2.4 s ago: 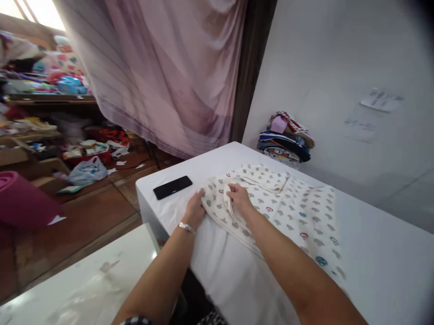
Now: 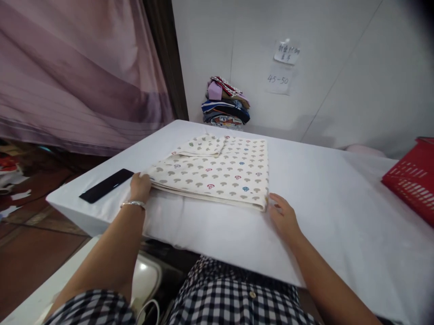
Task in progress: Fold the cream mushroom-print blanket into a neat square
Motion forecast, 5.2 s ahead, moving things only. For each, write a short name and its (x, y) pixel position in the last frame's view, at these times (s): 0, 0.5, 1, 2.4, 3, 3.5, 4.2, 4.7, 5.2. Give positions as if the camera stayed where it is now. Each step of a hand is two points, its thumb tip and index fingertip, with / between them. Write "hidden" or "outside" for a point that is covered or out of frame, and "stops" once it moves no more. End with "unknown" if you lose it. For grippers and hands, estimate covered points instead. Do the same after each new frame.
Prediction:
cream mushroom-print blanket: (216, 170) (212, 171) (219, 179) (286, 145) (288, 186) (282, 185) stops
right hand: (271, 206)/(268, 196) (262, 205)/(259, 193) (297, 218)/(289, 204) (367, 168)/(360, 162) unknown

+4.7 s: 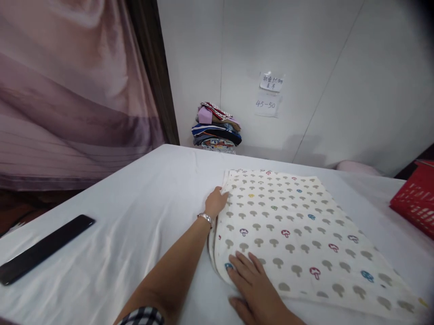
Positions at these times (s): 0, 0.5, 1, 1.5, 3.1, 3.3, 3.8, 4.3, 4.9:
cream mushroom-print blanket: (292, 226) (291, 225) (289, 227) (281, 223) (320, 182) (327, 111) (274, 197) (278, 212) (280, 215)
left hand: (226, 192)/(222, 189) (223, 194)/(224, 188) (219, 193)/(221, 195) (226, 197)/(221, 192) (255, 113)/(252, 114) (270, 32)/(262, 35) (227, 207)/(227, 206) (220, 232)/(210, 225) (265, 259)/(265, 254)
right hand: (237, 302)/(223, 269) (238, 301)/(223, 271) (236, 295)/(226, 271) (234, 268)/(228, 262) outside/(416, 141) outside (343, 236)/(338, 234) (360, 276)/(349, 266) (303, 271)/(296, 256)

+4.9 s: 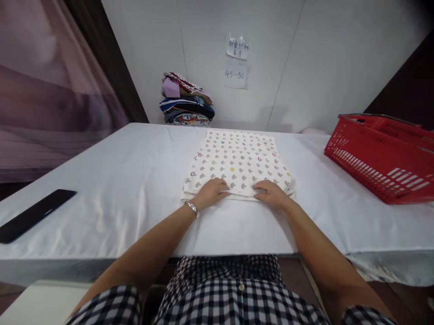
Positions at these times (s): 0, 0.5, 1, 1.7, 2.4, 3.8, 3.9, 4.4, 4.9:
left hand: (230, 193)/(231, 192) (227, 187)/(230, 188) (220, 187)/(227, 190) (229, 190)/(230, 193) (226, 192)/(229, 197) (225, 196)/(226, 201) (227, 197)/(227, 201) (221, 198)/(224, 198) (199, 190)/(203, 192)
right hand: (255, 195)/(253, 189) (261, 188)/(254, 186) (260, 192)/(253, 193) (257, 192)/(252, 194) (259, 196)/(255, 197) (252, 201)/(246, 198) (249, 200)/(243, 195) (242, 198)/(237, 196) (229, 197)/(225, 195)

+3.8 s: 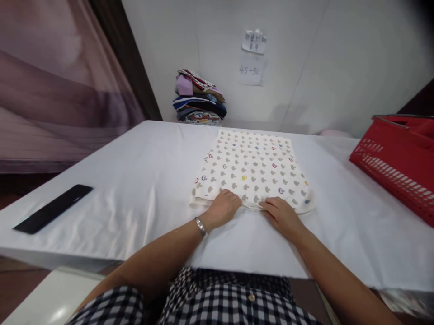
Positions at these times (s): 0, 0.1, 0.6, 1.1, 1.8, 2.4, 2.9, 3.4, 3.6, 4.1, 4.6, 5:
cream mushroom-print blanket: (254, 169) (255, 169) (256, 173) (258, 174) (255, 174) (254, 172) (253, 172) (246, 169) stops
left hand: (236, 202)/(237, 208) (238, 203)/(237, 207) (232, 204)/(235, 204) (209, 194)/(213, 196) (193, 198)/(201, 190) (204, 174)/(200, 176) (198, 175)/(195, 179) (202, 174)/(195, 173) (202, 175)/(195, 172) (273, 210)/(275, 197) (283, 200)/(291, 197) (298, 203)/(298, 207)
right hand: (265, 210)/(258, 206) (262, 209)/(255, 203) (255, 206)/(248, 203) (240, 203)/(235, 200) (241, 207)/(232, 204) (242, 207)/(232, 205) (242, 207)/(232, 206) (266, 206)/(259, 201) (296, 208)/(288, 203) (306, 201)/(295, 197) (303, 193)/(298, 190) (308, 196)/(302, 194)

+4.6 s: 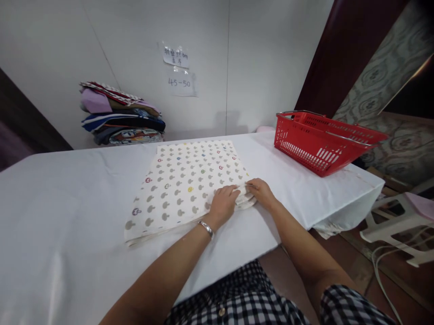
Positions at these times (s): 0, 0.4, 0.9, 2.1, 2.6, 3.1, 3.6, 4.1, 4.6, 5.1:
left hand: (233, 198)/(240, 193) (245, 196)/(247, 199) (246, 196)/(247, 198) (240, 193)/(244, 183) (246, 199)/(251, 199) (246, 198)/(251, 190) (248, 203)/(252, 198) (244, 198)/(248, 189) (245, 199)/(248, 194) (244, 199)/(248, 194)
right hand: (248, 185)/(244, 185) (252, 187)/(247, 187) (256, 197)/(248, 188) (253, 197)/(254, 200) (253, 197)/(254, 199) (253, 197)/(252, 199) (252, 197)/(255, 202) (260, 191)/(262, 198) (254, 194)/(257, 198) (255, 196)/(256, 198)

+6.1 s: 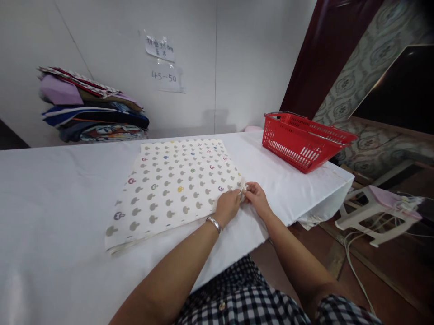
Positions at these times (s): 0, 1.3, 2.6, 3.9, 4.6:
cream mushroom-print blanket: (179, 182) (181, 181) (181, 182) (181, 182) (189, 181)
left hand: (240, 195)/(241, 197) (232, 181)/(234, 180) (237, 192)/(237, 186) (239, 196)/(241, 193) (228, 204)/(232, 200)
right hand: (243, 190)/(246, 185) (246, 196)/(247, 184) (245, 193)/(247, 180) (251, 191)/(251, 180) (251, 195)/(246, 192)

